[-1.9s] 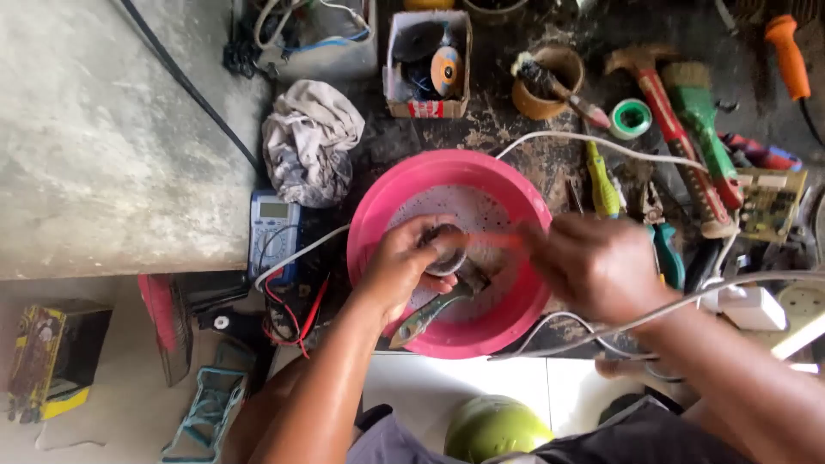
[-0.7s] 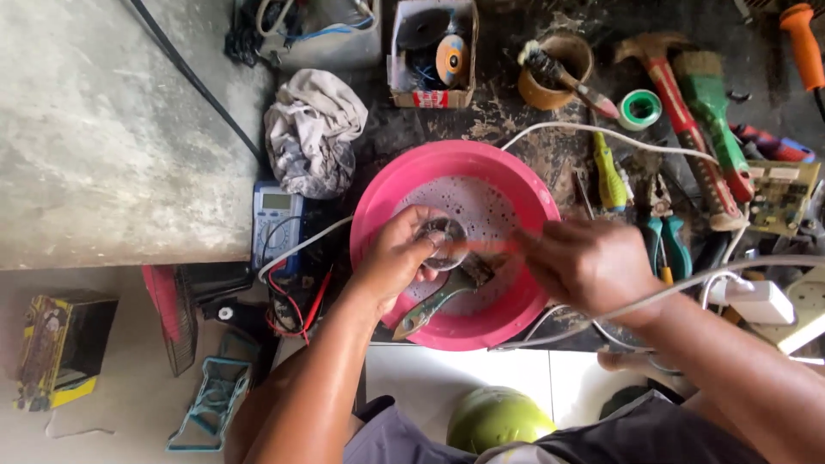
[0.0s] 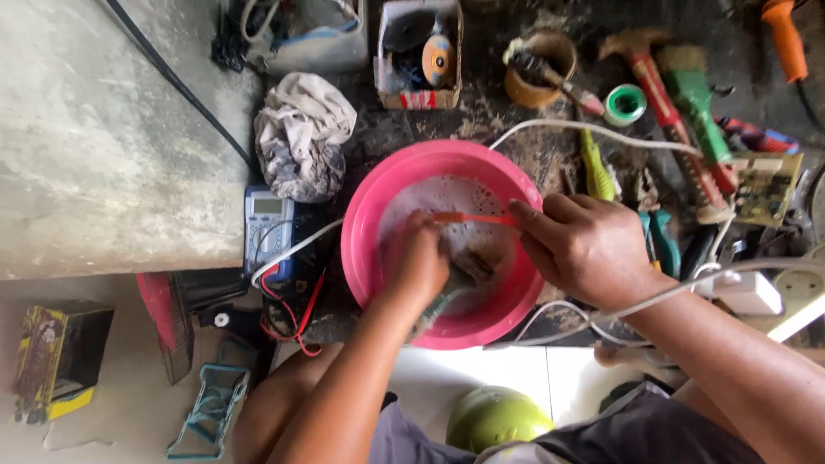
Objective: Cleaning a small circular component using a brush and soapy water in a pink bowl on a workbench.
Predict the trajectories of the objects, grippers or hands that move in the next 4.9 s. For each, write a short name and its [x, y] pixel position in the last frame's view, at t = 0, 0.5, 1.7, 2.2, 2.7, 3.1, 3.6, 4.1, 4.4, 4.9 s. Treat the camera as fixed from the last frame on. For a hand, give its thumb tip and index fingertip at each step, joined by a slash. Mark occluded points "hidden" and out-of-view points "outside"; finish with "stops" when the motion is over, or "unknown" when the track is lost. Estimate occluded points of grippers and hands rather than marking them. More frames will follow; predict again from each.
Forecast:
small round metal component: [436, 239] [436, 230] [432, 230] [440, 234] [441, 221] [423, 218] [421, 214] [423, 201] [428, 213] [419, 223]
orange-red toothbrush: [496, 219] [496, 229] [485, 248] [490, 256] [494, 250] [493, 255] [490, 240] [580, 156] [576, 183] [551, 177]
left hand: [443, 246]/[441, 228] [440, 249]/[435, 223] [433, 227]/[425, 221] [461, 252]/[437, 227] [435, 226]/[436, 220] [415, 234]/[418, 227] [427, 233]/[428, 222] [428, 220]/[429, 210] [423, 242]/[429, 227] [418, 255]/[424, 234]
right hand: [526, 232]/[511, 203] [534, 240]/[520, 213] [513, 253]/[497, 231] [520, 262]/[502, 236] [522, 255]/[506, 232] [523, 259]/[510, 236] [522, 243]/[509, 223] [615, 180]/[614, 170] [619, 201]/[592, 192] [596, 197]/[572, 181]

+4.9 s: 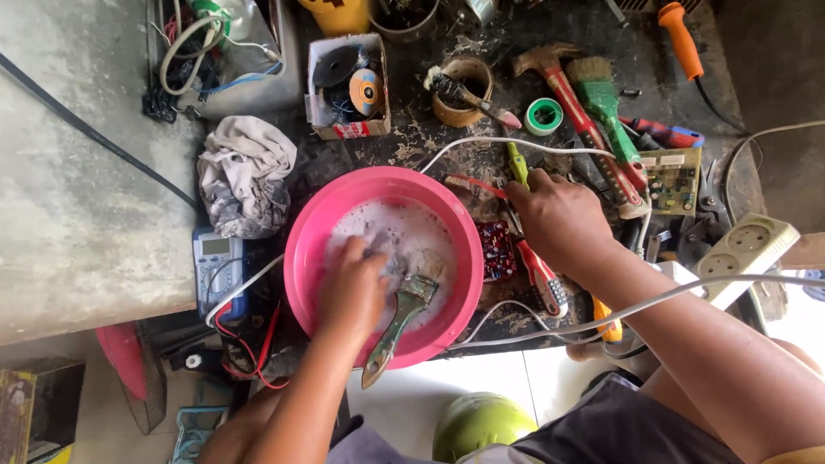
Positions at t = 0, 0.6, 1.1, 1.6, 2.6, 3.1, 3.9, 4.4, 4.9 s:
orange-red toothbrush: [496, 192] [508, 182] [507, 181] [514, 185] hidden hidden hidden hidden [547, 193]
orange and black disc with blue stripe: [335, 66] [335, 66] [335, 66] [335, 66] hidden hidden [342, 65] [423, 182] [364, 102]
left hand: [384, 280]/[388, 259] [397, 274]/[385, 234] [353, 239]/[393, 227] [379, 249]/[391, 238] [389, 196]/[395, 186] [440, 214]/[451, 217] [405, 273]/[408, 267] [384, 279]/[391, 268] [382, 300]/[390, 278]
right hand: [539, 207]/[517, 194] [520, 223]/[520, 202] [498, 226]/[488, 203] [489, 249]/[472, 224] unknown

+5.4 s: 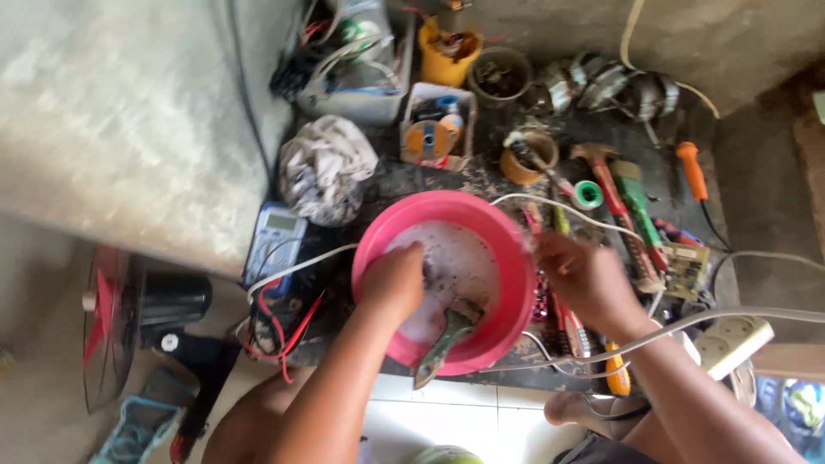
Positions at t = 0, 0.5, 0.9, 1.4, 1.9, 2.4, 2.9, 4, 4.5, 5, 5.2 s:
small round metal component: [424, 271] [398, 247] [389, 259] [389, 263] [384, 263] [397, 272] [395, 249] [419, 245] [417, 246] hidden hidden
pink plastic bowl: [445, 282] [429, 258] [418, 269] stops
small red circuit board: [543, 299] [543, 299] [543, 260] [547, 264] [548, 264] [543, 272] [538, 283] stops
left hand: [408, 280]/[414, 258] [397, 245]/[403, 229] [388, 263]/[392, 245] [388, 268]/[391, 248] [387, 267]/[388, 247] [394, 273]/[402, 256] [390, 256]/[395, 239] [407, 248]/[408, 236] [404, 248]/[408, 234] [405, 281]/[407, 265] [408, 281]/[409, 274]
right hand: [536, 265]/[528, 248] [517, 284]/[506, 252] [492, 296]/[494, 278] [487, 307]/[487, 296] [480, 309]/[469, 287] [495, 259]/[501, 236] [522, 232]/[528, 221] [448, 277]/[441, 259] [436, 277]/[431, 257] [432, 250]/[433, 247] [440, 263]/[436, 262]

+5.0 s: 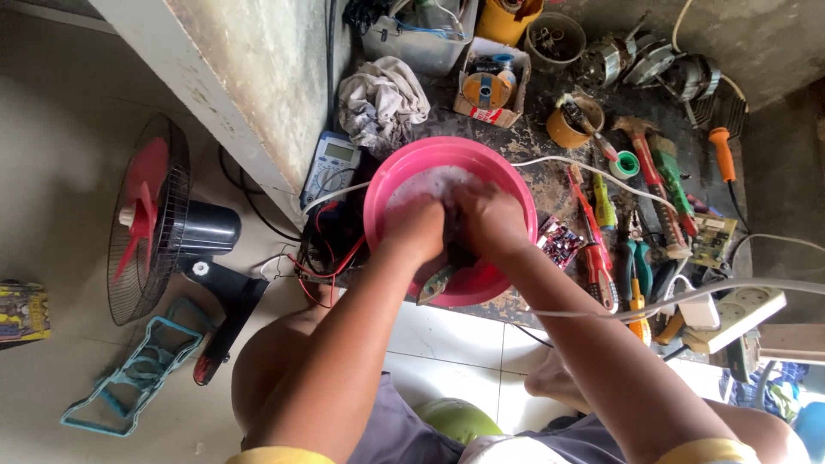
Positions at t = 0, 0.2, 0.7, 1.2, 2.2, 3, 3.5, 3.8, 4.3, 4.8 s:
small round metal component: hidden hidden hidden hidden hidden [453, 180] [451, 200] [446, 218] [440, 215] hidden
left hand: [424, 232]/[426, 218] [427, 233]/[427, 228] [422, 241]/[423, 233] [417, 229]/[417, 217] [430, 198]/[431, 177] [429, 190]/[431, 184] [429, 211]/[423, 202] [430, 216]/[424, 218] stops
right hand: [456, 204]/[456, 202] [460, 219]/[456, 218] [465, 209]/[463, 211] [450, 204]/[438, 207] [448, 210]/[443, 205] [471, 209]/[477, 195] [465, 213]/[465, 207] [452, 216]/[444, 205] [446, 204]/[437, 208] [450, 211]/[439, 213]

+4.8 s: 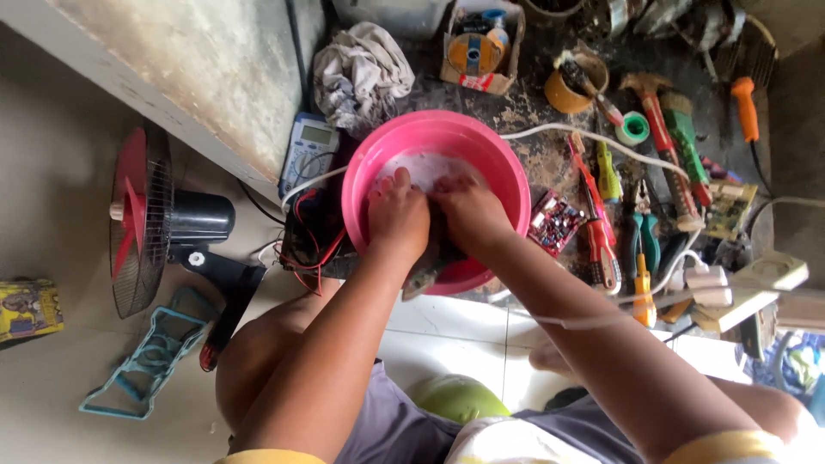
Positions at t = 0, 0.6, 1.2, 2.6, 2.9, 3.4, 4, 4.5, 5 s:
small round metal component: hidden hidden [429, 196] [429, 202] [422, 192] [426, 193] [436, 180] [436, 187] [426, 186]
left hand: [416, 197]/[411, 198] [408, 198]/[406, 197] [415, 220]/[414, 218] [418, 221]/[413, 221] [418, 218]/[409, 218] stops
right hand: [442, 195]/[430, 197] [434, 193]/[426, 193] [427, 193]/[435, 190] [439, 203]/[431, 196] [423, 191]/[419, 183] [431, 202]/[422, 191] [436, 197]/[433, 186] [431, 195]/[428, 183] [423, 204]/[418, 188]

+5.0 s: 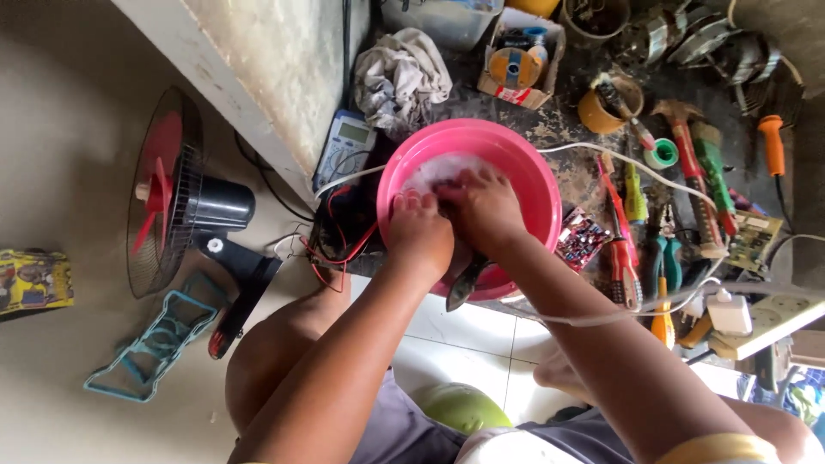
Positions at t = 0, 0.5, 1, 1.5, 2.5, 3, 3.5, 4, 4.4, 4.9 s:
small round metal component: [449, 195] [458, 202] [465, 202] [450, 199] [458, 206] [464, 200] [456, 210] [459, 218] [453, 213] [450, 214]
right hand: [444, 212]/[440, 196] [452, 216]/[449, 202] [457, 206]/[460, 193] [442, 204]/[440, 190] [459, 215]/[456, 198] [459, 208]/[458, 191] [454, 217]/[454, 202] [459, 230]/[450, 209] [452, 225]/[452, 205] [445, 221]/[452, 207]

